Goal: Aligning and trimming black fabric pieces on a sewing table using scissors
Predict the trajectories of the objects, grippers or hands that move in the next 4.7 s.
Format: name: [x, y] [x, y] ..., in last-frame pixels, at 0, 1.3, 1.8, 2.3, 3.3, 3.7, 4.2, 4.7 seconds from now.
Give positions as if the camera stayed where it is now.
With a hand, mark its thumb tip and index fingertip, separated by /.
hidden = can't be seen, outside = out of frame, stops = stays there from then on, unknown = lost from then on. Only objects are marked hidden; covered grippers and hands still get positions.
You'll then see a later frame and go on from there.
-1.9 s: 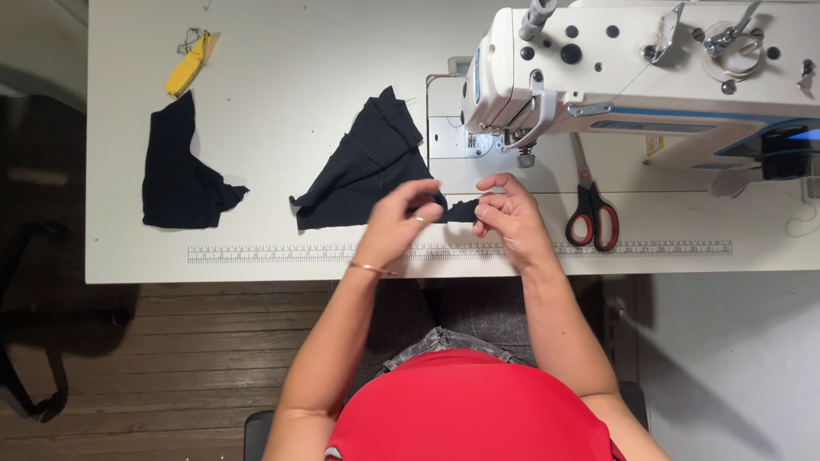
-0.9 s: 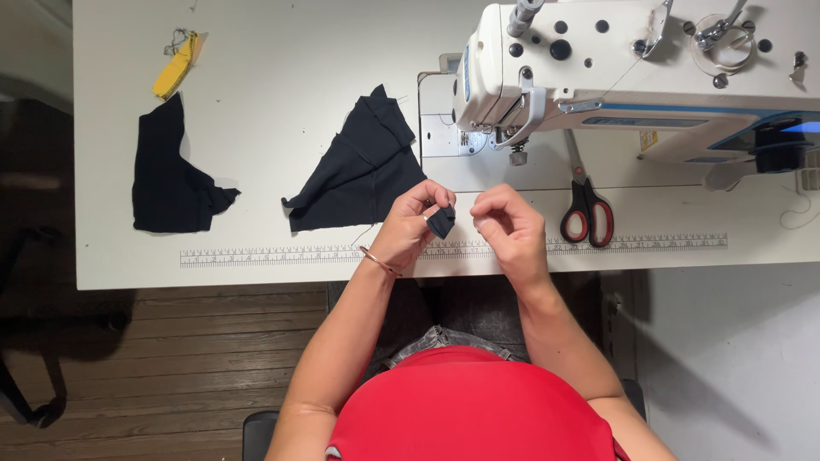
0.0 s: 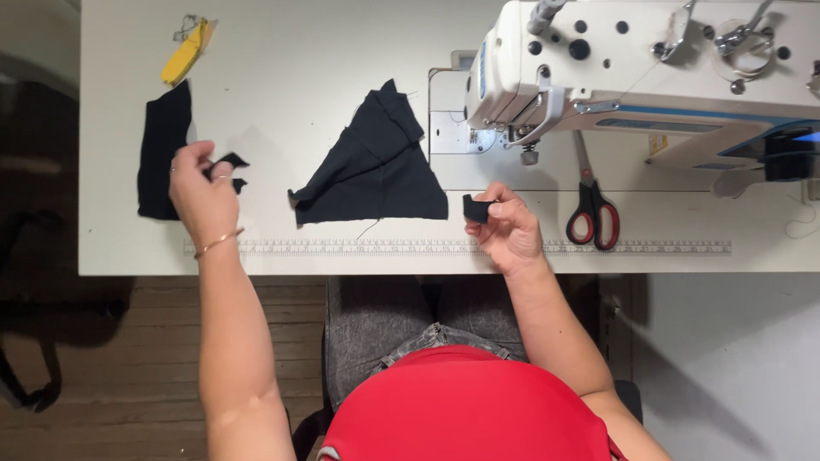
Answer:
small black fabric scrap: [477, 209] [458, 199] [456, 196] [457, 195] [459, 194] [458, 194] [456, 191] [453, 189]
left hand: [224, 167]/[209, 150] [452, 200]/[452, 192] [452, 200]/[451, 191] [451, 201]/[450, 193] [454, 200]/[451, 193] [452, 198]/[450, 192] [458, 191]/[458, 186] [450, 183]/[452, 180]
right hand: [489, 209]/[487, 207] [464, 201]/[482, 175] [462, 201]/[472, 172] [465, 200]/[475, 175] [466, 196]/[478, 173] [465, 198]/[475, 175] [466, 200]/[470, 176] [460, 200]/[475, 171]

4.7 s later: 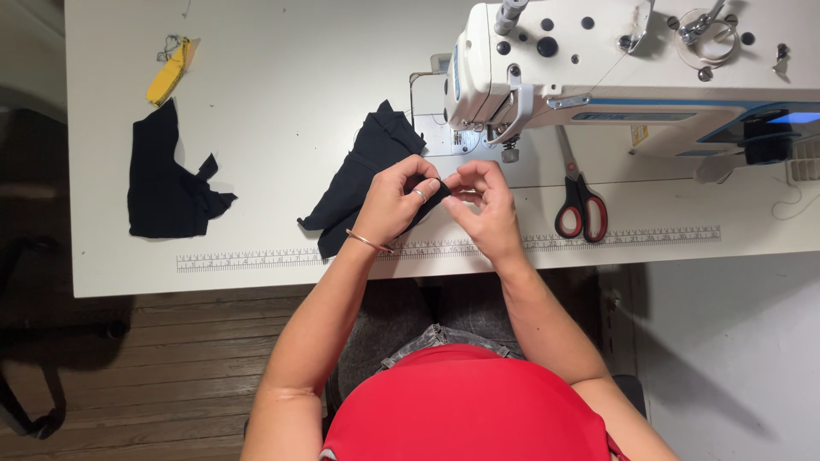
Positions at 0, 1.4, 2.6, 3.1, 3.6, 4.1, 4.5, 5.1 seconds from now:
large triangular black fabric piece: [368, 174] [367, 172] [381, 163] [385, 149] [386, 154] [382, 151] stops
left hand: [436, 184]/[438, 181] [434, 188]/[431, 187] [446, 162]/[439, 162] [429, 187]/[434, 186] [441, 196]/[443, 189] [439, 197]/[441, 190] [439, 194]/[443, 189] [440, 193]/[447, 181]
right hand: [447, 200]/[461, 171] [438, 193]/[450, 176] [483, 188]/[456, 180] [481, 207]/[462, 186] [480, 207]/[463, 186] [480, 183]/[478, 165] [467, 174]/[474, 172] [462, 174]/[472, 178]

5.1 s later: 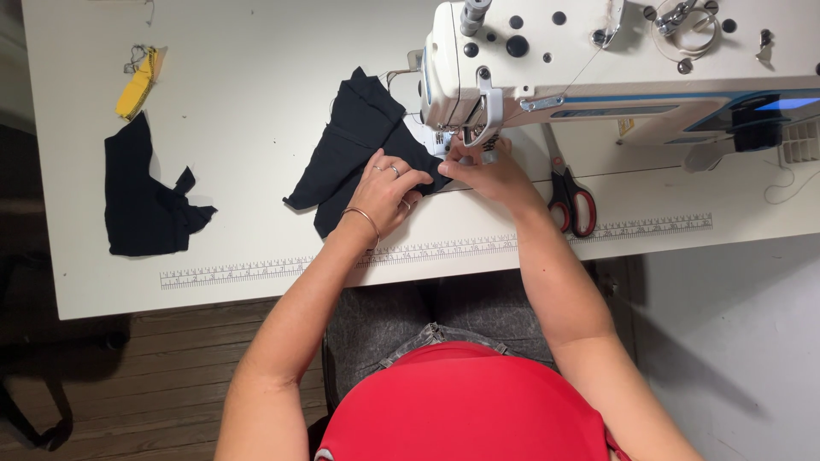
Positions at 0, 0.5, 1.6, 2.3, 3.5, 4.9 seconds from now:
large triangular black fabric piece: [359, 151] [359, 151] [387, 221] stops
left hand: [422, 193]/[428, 181] [422, 196]/[427, 185] [401, 180]/[399, 182] [414, 178]/[420, 175] [416, 165]/[419, 156] [421, 157]/[419, 159]
right hand: [443, 174]/[454, 177] [442, 173]/[455, 172] [425, 189]/[431, 168] [429, 217]/[418, 208] stops

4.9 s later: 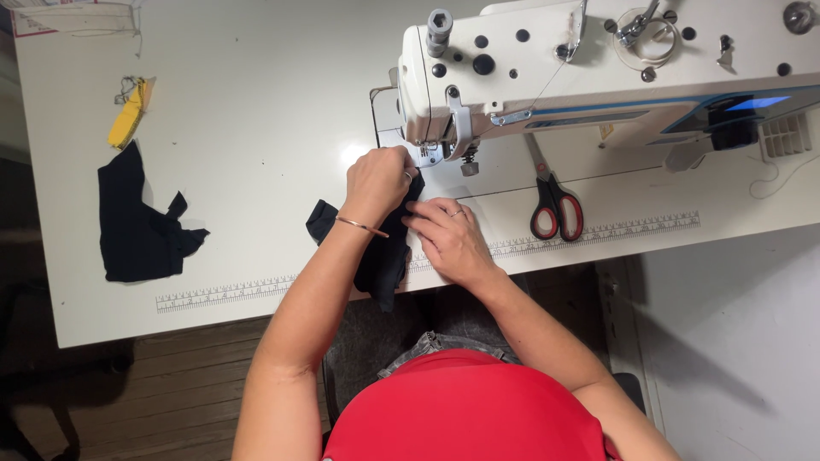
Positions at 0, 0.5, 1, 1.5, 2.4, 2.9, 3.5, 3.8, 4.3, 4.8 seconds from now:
large triangular black fabric piece: [377, 237] [376, 238] [376, 237] [376, 237] [376, 236] [376, 236] [367, 233] [368, 221] [365, 208] [366, 205]
left hand: [406, 172]/[404, 174] [405, 172]/[405, 174] [404, 174]/[404, 174] [402, 175]/[403, 174] [405, 171]/[403, 172] [404, 170]/[402, 172] [406, 211]/[407, 185] [408, 206]/[413, 180] [407, 197]/[416, 162] [407, 205]/[423, 167]
right hand: [417, 234]/[409, 227] [415, 238]/[412, 217] [445, 201]/[428, 177] [450, 190]/[426, 166] [450, 187]/[422, 172] [443, 188]/[421, 188] [442, 198]/[417, 186] [433, 204]/[420, 180] [431, 197]/[423, 169] [430, 198]/[421, 169]

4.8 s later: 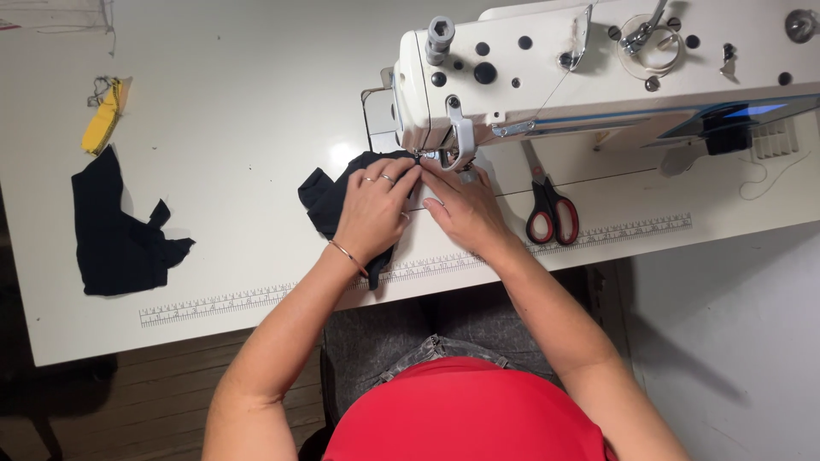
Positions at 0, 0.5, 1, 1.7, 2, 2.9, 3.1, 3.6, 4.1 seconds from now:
large triangular black fabric piece: [360, 209] [357, 208] [355, 209] [353, 205] [352, 202] [350, 201] [350, 199] [346, 190] [344, 184]
left hand: [403, 208]/[419, 169] [403, 203]/[418, 173] [404, 201]/[419, 178] [399, 200]/[417, 178] [397, 196]/[417, 175] [389, 200]/[416, 176] [388, 198]/[415, 174] [381, 183]/[414, 166] [380, 177]/[411, 159]
right hand: [426, 201]/[417, 171] [636, 205]/[629, 196] [630, 196]/[692, 168] [629, 195]/[690, 171] [619, 200]/[675, 170] [627, 207]/[670, 169] [627, 204]/[672, 171] [627, 205]/[671, 173] [645, 214]/[649, 177]

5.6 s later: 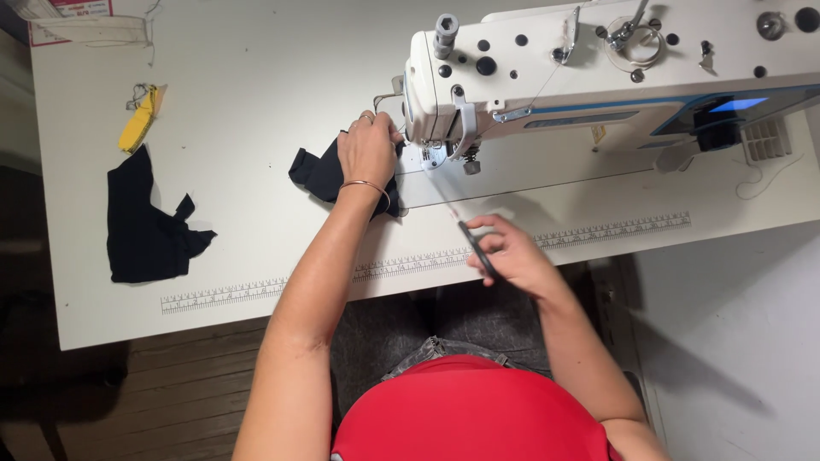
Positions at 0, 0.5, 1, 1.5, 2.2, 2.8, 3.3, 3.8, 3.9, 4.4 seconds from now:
large triangular black fabric piece: [350, 174] [349, 185] [349, 207] [349, 209] [351, 218] [354, 224] [358, 230] [354, 234] stops
scissors with red and black handles: [465, 228] [421, 196] [483, 231] [439, 211] [449, 219] [494, 212] [513, 142] stops
left hand: [398, 135]/[388, 136] [376, 130]/[371, 139] [385, 157]/[373, 145] [367, 155]/[361, 163] [364, 166]/[361, 161] [358, 175]/[355, 165] [367, 189]/[364, 178] [377, 193]/[378, 190] [373, 195]/[374, 194] [371, 200]/[371, 203]
right hand: [467, 262]/[468, 226] [430, 210]/[421, 194] [490, 258]/[489, 232] [448, 229]/[444, 208] [460, 240]/[454, 216] [502, 244]/[499, 217] [388, 195]/[382, 183] [380, 202]/[394, 198] [379, 203]/[393, 194] [377, 202]/[390, 211]

